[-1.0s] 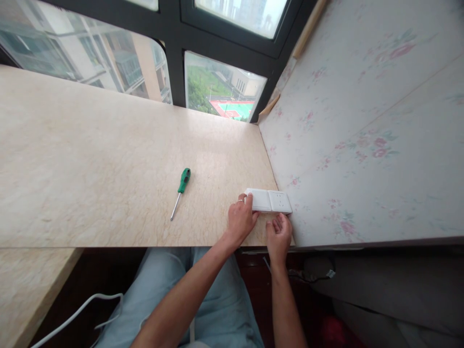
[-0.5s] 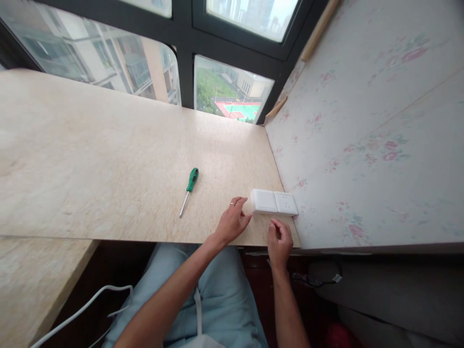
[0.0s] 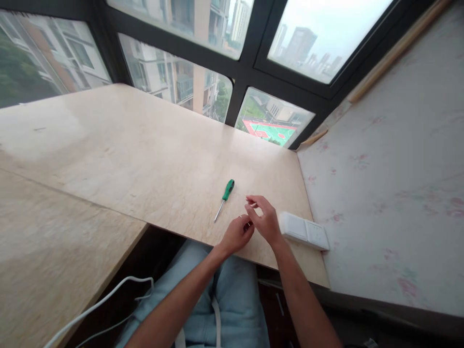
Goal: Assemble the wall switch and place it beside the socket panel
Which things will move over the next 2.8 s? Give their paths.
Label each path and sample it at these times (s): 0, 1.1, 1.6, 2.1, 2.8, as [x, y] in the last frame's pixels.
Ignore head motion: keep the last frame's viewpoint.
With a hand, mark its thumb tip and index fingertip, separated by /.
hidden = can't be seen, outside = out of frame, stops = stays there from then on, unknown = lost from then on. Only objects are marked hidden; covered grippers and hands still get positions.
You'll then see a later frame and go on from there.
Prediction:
green-handled screwdriver: [225, 198] [297, 204] [296, 209] [297, 211] [304, 212]
right hand: [250, 206]/[245, 198] [301, 208]/[302, 209] [304, 216]/[300, 213] [302, 213]/[301, 208] [251, 205]/[244, 207]

